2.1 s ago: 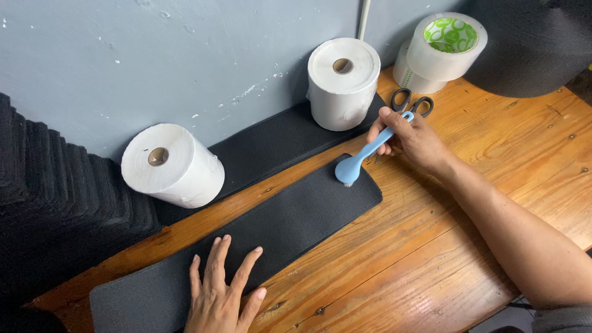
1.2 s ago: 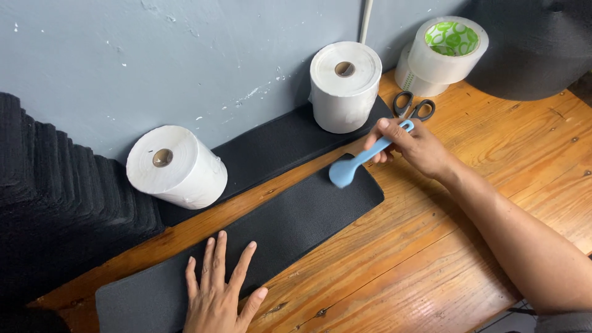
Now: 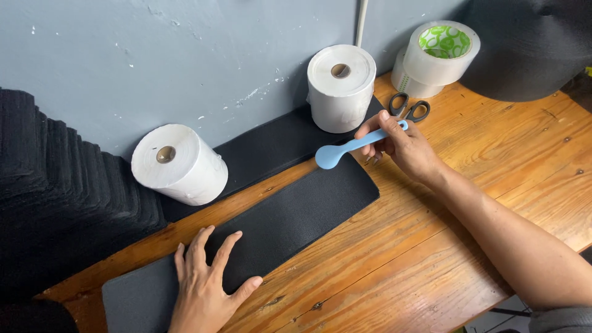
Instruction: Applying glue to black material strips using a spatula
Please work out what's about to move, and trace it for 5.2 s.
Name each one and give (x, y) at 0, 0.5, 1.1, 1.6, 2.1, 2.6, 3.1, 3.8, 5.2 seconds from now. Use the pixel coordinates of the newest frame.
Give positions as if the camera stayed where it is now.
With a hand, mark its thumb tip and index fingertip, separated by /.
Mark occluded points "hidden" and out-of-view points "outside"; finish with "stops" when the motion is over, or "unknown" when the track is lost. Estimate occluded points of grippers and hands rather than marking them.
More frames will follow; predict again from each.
light blue brush: (357, 144) (352, 164) (370, 151) (367, 153) (374, 144) (372, 135) (351, 151) (375, 138) (413, 161)
right hand: (382, 111)/(358, 139) (364, 129)/(350, 160) (380, 112)/(369, 145) (376, 116)/(365, 148) (386, 106)/(374, 137) (390, 100)/(374, 128) (363, 124)/(348, 148) (388, 100)/(375, 132) (350, 170)/(362, 164)

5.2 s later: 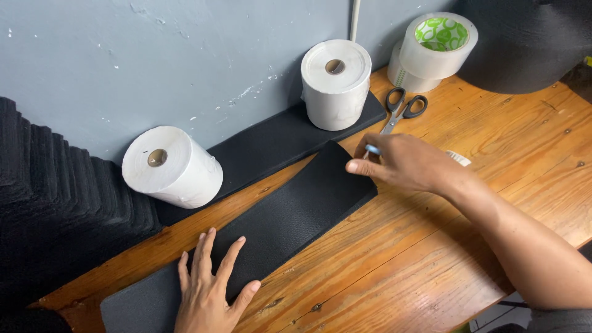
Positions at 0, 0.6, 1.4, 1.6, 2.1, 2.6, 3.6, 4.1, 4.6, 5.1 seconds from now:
light blue brush: (412, 157) (398, 171) (412, 167) (413, 169) (428, 153) (365, 165) (360, 141) (362, 166) (362, 151) (369, 141)
black fabric strip: (244, 239) (248, 238) (240, 245) (241, 246) (231, 246) (231, 248) (232, 246) (239, 247) (244, 241) (248, 241)
left hand: (257, 283)/(242, 240) (259, 283)/(240, 238) (274, 288)/(259, 238) (313, 272)/(300, 220) (313, 255)/(311, 217) (321, 260)/(318, 217) (296, 257)/(308, 221) (299, 253)/(304, 220) (298, 252)/(300, 219) (295, 256)/(300, 216)
right hand: (347, 168)/(360, 162) (359, 183)/(384, 183) (357, 187)/(379, 180) (357, 187)/(377, 181) (392, 128)/(404, 156) (367, 136)/(362, 162) (380, 107)/(360, 133) (363, 132)/(359, 163) (371, 121)/(361, 145) (379, 109)/(367, 136)

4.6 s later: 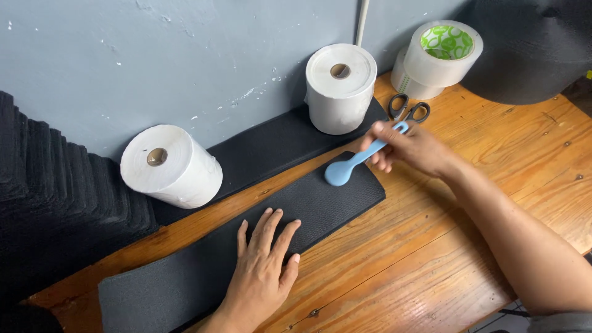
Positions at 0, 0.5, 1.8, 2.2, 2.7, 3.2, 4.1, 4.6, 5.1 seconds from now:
light blue brush: (364, 156) (370, 147) (360, 165) (352, 173) (379, 159) (360, 202) (321, 188) (330, 172) (327, 179)
black fabric strip: (242, 243) (246, 243) (266, 237) (267, 234) (268, 235) (269, 234) (275, 230) (286, 227) (291, 222)
left hand: (296, 256)/(299, 223) (293, 259)/(299, 220) (301, 257)/(295, 221) (302, 256)/(296, 218) (298, 255)/(292, 216) (299, 255)/(293, 216) (302, 253)/(290, 213) (304, 253)/(296, 215) (299, 255)/(292, 219)
right hand: (374, 126)/(362, 150) (382, 114)/(369, 141) (367, 133)/(355, 162) (356, 156)/(347, 174) (380, 122)/(376, 155) (354, 178)/(357, 204) (334, 168)/(321, 188) (342, 149)/(330, 170) (338, 156)/(326, 174)

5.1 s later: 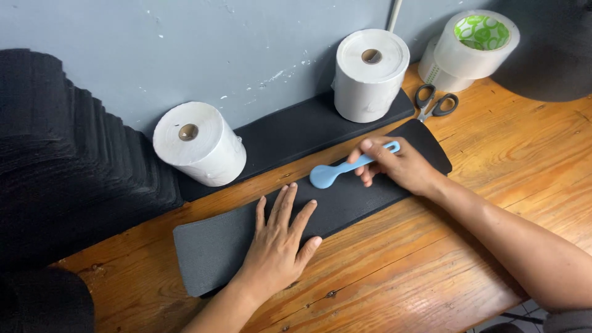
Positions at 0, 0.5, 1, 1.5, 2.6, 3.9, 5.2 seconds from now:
light blue brush: (351, 166) (360, 167) (362, 169) (372, 148) (325, 154) (315, 169) (315, 170)
black fabric strip: (313, 205) (318, 204) (320, 203) (322, 200) (325, 196) (329, 199) (330, 198)
left hand: (319, 238)/(314, 202) (318, 240)/(314, 201) (316, 242)/(312, 200) (316, 242)/(313, 198) (258, 269)/(250, 224) (254, 272)/(244, 228) (253, 271)/(244, 228)
right hand: (363, 143)/(349, 161) (372, 138)/(360, 162) (373, 139)/(363, 165) (390, 118)/(373, 143) (336, 128)/(326, 149) (326, 144)/(315, 164) (326, 146)/(316, 165)

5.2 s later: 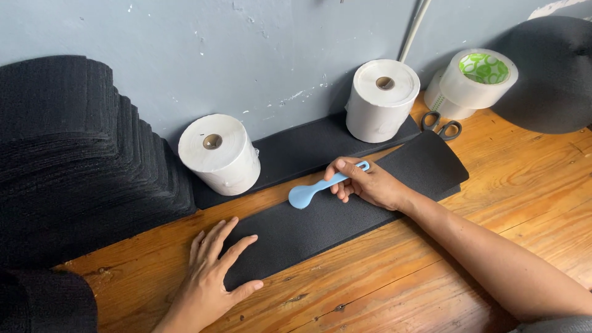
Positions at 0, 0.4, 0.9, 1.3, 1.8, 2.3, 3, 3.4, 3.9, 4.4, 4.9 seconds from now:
light blue brush: (326, 184) (326, 184) (326, 185) (326, 185) (326, 185) (327, 186) (330, 180) (326, 176) (321, 189) (294, 197) (293, 199)
black fabric strip: (339, 212) (338, 212) (340, 212) (339, 212) (339, 211) (340, 212) (344, 203) stops
left hand: (260, 281)/(254, 237) (260, 282)/(253, 236) (260, 280)/(255, 244) (259, 279)/(252, 240) (254, 281)/(251, 240) (257, 294)/(251, 236) (247, 273)/(250, 232) (248, 273)/(251, 232) (242, 266)/(251, 233) (248, 263)/(226, 218) (229, 251)/(214, 221)
right hand: (338, 162)/(326, 179) (338, 161)/(326, 180) (338, 162)/(327, 181) (338, 163)/(326, 181) (337, 164)/(326, 181) (338, 164)/(327, 183) (342, 157)/(329, 174) (339, 160)/(326, 174) (333, 167)/(320, 188) (303, 187)/(294, 204) (305, 189)/(293, 205)

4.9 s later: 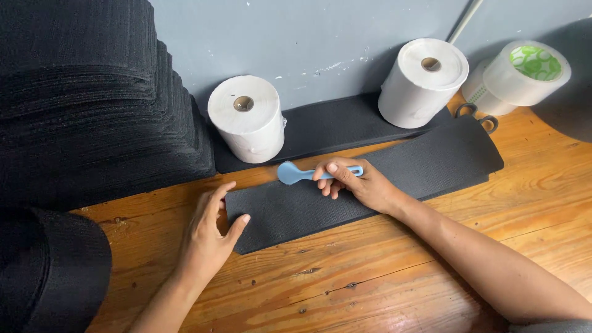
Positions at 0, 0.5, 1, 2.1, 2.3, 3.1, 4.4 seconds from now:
light blue brush: (316, 174) (317, 171) (297, 210) (269, 221) (272, 222) (324, 183) (392, 164)
black fabric strip: (367, 185) (367, 187) (368, 185) (367, 186) (366, 186) (339, 190) (282, 209)
left hand: (245, 217)/(233, 185) (234, 211)/(233, 184) (238, 211)/(241, 190) (226, 204)/(239, 192) (229, 205)/(240, 193) (208, 207)/(215, 184) (278, 246)/(278, 201)
right hand: (330, 165)/(315, 179) (329, 167)/(313, 177) (308, 191)/(296, 212) (283, 214)/(266, 226) (286, 208)/(269, 225) (334, 165)/(320, 183) (411, 140)/(389, 162)

